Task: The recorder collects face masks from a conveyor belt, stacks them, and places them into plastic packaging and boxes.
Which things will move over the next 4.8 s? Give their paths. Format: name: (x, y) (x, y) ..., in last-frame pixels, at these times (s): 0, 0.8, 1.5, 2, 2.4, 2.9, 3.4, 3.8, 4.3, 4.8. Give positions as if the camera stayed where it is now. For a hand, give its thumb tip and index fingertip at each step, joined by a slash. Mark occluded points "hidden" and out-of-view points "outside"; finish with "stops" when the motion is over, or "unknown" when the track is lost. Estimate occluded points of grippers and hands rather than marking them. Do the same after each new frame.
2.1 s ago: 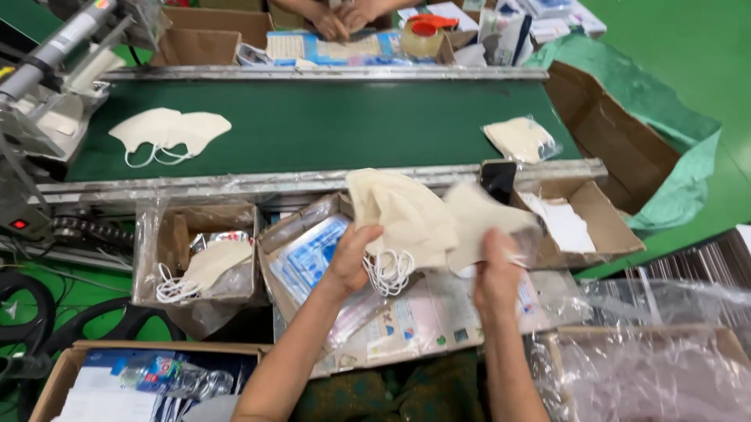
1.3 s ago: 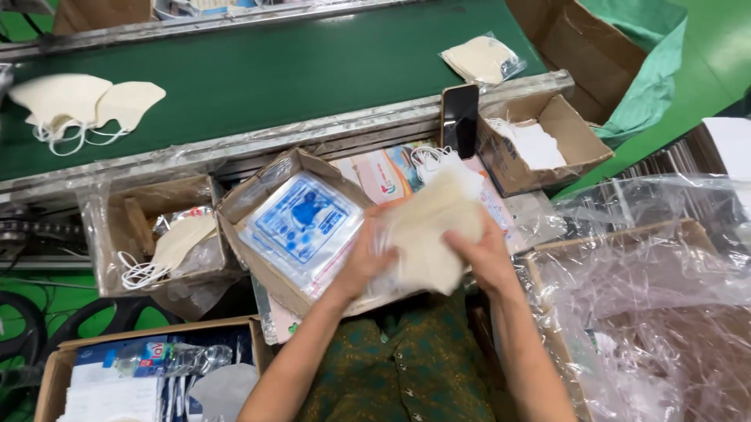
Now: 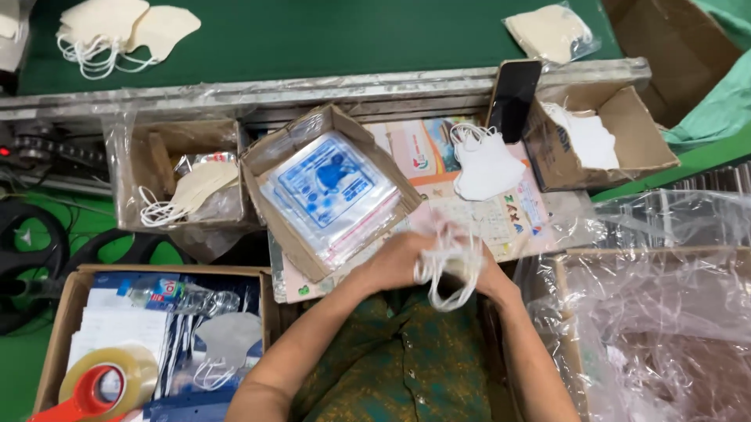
stack of cream face masks: (449, 264) (425, 223) (463, 229) (461, 241) (463, 263) (468, 274) (483, 280) (463, 279) (445, 273) (432, 235)
clear plastic bag with blue print: (329, 191) (342, 194) (456, 233) (465, 240) (472, 258) (475, 265) (483, 271) (458, 268) (441, 264) (424, 229)
left hand: (441, 261)/(448, 242) (370, 194)/(370, 191) (453, 254)/(453, 185) (463, 241)/(473, 213) (472, 243)/(482, 191) (474, 253)/(479, 197) (479, 260)/(490, 214) (436, 266)/(453, 223) (380, 226)/(402, 205) (347, 188)/(339, 190)
right hand: (438, 262)/(446, 221) (416, 234)/(424, 215) (485, 257)/(484, 236) (483, 243)/(487, 228) (506, 219)/(510, 203) outside (641, 336)/(668, 296) (506, 268)/(494, 234) (485, 237)/(470, 215) (441, 197)/(458, 202)

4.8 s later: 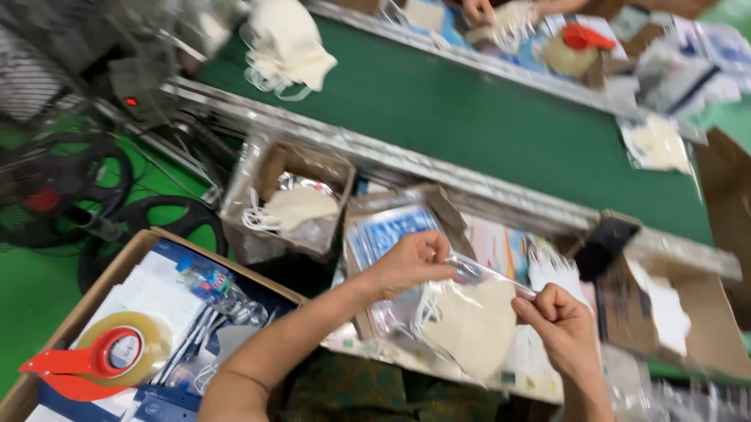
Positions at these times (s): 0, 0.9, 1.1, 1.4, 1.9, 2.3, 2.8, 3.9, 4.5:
stack of cream face masks: (469, 325) (662, 167) stops
stack of cream face masks: (287, 53) (287, 53) (287, 53) (287, 53) (287, 53) (287, 53) (373, 68) (534, 370) (510, 350)
clear plastic bag with blue print: (468, 318) (663, 170) stops
single cream face mask: hidden hidden hidden (227, 33) (248, 83) (299, 186) (290, 200) stops
left hand: (449, 262)/(440, 261) (223, 33)/(222, 37) (238, 30)/(223, 12) (239, 37)/(225, 35) (248, 96)/(240, 85) (344, 191)/(330, 177) (398, 100)/(378, 57) (532, 404)/(546, 324) (497, 337)/(506, 316)
right hand: (527, 305)/(543, 317) (535, 256)/(535, 247) (530, 264)/(526, 257) (527, 279)/(520, 273) (527, 303)/(523, 297) (541, 351)/(532, 344) (549, 359)/(541, 353) (518, 387)/(548, 353) (496, 370)/(506, 353)

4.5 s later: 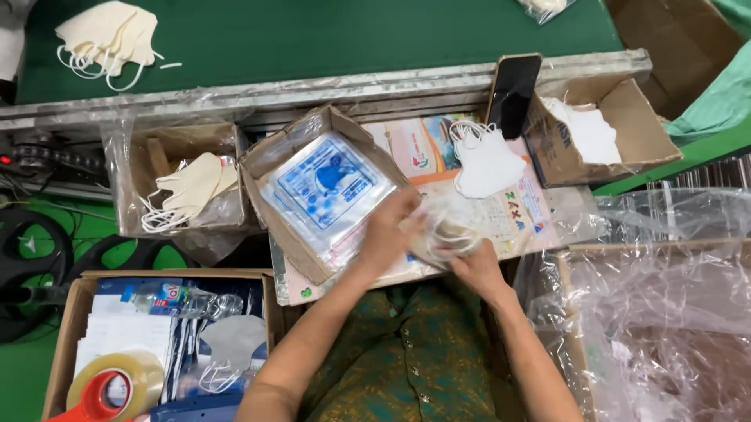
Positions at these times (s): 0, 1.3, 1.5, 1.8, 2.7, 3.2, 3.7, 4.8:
stack of cream face masks: (446, 230) (471, 229) (477, 235) (465, 259) (495, 296) (499, 277) (502, 287) outside
clear plastic bag with blue print: (327, 190) (460, 232) (470, 234) (464, 255) (493, 281) (497, 266) (501, 275) outside
left hand: (420, 224)/(420, 201) (462, 253)/(472, 216) (462, 261)/(469, 188) (471, 261)/(476, 242) (489, 280)/(509, 223) (490, 261)/(488, 202) (490, 266)/(502, 216) (309, 133)/(296, 106)
right hand: (439, 252)/(443, 234) (483, 233)/(478, 220) (488, 256)/(494, 238) (472, 263)/(479, 248) (523, 228)/(529, 220) (736, 390)/(744, 378) (545, 276)/(537, 250) (508, 89)/(521, 68)

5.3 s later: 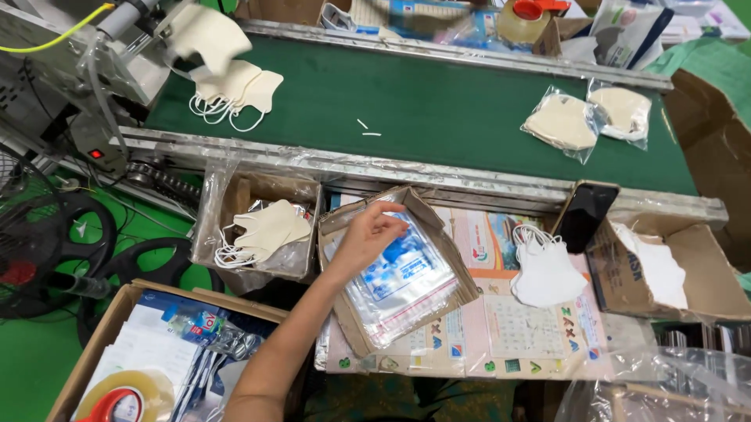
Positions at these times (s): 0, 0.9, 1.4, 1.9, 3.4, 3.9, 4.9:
stack of cream face masks: (238, 90) (238, 90) (238, 90) (238, 90) (326, 83) (495, 278) (494, 328)
small white ear-loop scraps: (367, 129) (366, 120) (509, 283) (541, 405) hidden hidden hidden
left hand: (401, 227)/(402, 209) (372, 139)/(375, 133) (502, 281)/(504, 278) (548, 401)/(558, 358) (333, 95)/(329, 76) (474, 272)/(484, 236) (483, 362)/(482, 317)

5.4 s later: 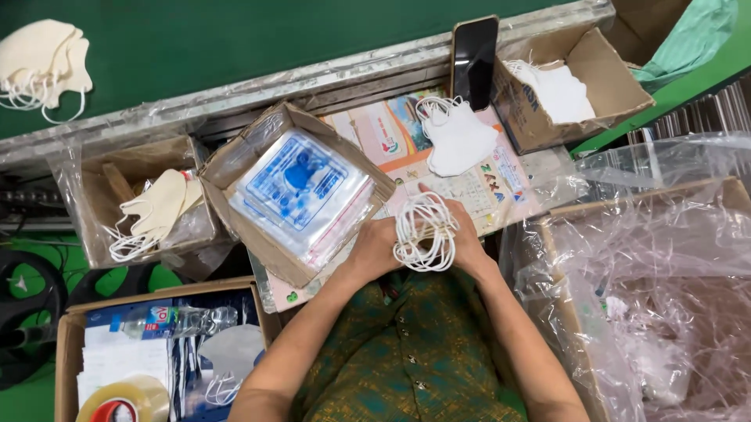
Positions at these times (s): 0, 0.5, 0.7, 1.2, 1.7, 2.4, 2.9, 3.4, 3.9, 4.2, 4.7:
stack of cream face masks: (425, 233) (423, 263) (451, 205) (439, 202) (402, 188) (430, 212) (427, 246) (438, 255) (436, 243) stops
clear plastic bag with blue print: (298, 190) (298, 190) (298, 190) (295, 183) (296, 180) (418, 212) (425, 238) (437, 240) (436, 231) stops
left hand: (419, 249)/(419, 225) (414, 260)/(429, 246) (392, 247)/(406, 242) (324, 187)/(326, 189) (339, 178)/(337, 173) (424, 241)/(417, 162) (427, 237)/(431, 206) (434, 232)/(437, 173) (429, 229)/(422, 169) (430, 221)/(424, 167) (395, 205)/(409, 174)
right hand: (416, 232)/(416, 199) (418, 240)/(412, 199) (443, 213)/(445, 192) (428, 217)/(438, 194) (393, 202)/(398, 185) (451, 230)/(457, 212) (443, 238)/(442, 219) (458, 190)/(458, 174) (711, 269)/(717, 277) (650, 304)/(665, 283) (492, 213)/(477, 195)

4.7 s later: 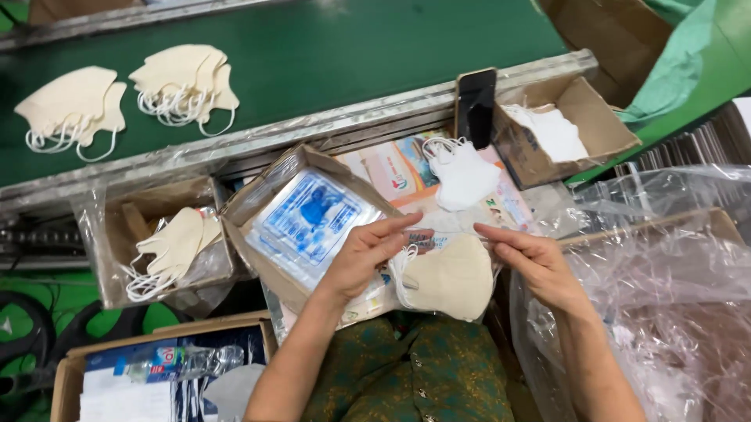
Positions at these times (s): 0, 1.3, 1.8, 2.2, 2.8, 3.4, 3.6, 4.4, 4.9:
stack of cream face masks: (446, 278) (435, 24) stops
stack of cream face masks: (185, 80) (253, 105) (431, 233) (444, 234) (445, 253) (450, 271) (440, 244) (412, 240) (390, 250)
clear plastic bag with blue print: (446, 266) (439, 27) stops
clear plastic bag with blue print: hidden hidden hidden (309, 222) (309, 222) (309, 222) (309, 222) (319, 216) (404, 246)
left hand: (407, 242)/(419, 213) (287, 117)/(286, 113) (425, 273)/(397, 205) (445, 263)/(409, 197) (445, 277)/(407, 205) (442, 286)/(453, 233) (375, 233)/(366, 212) (349, 214)/(345, 212) (399, 236)/(388, 197)

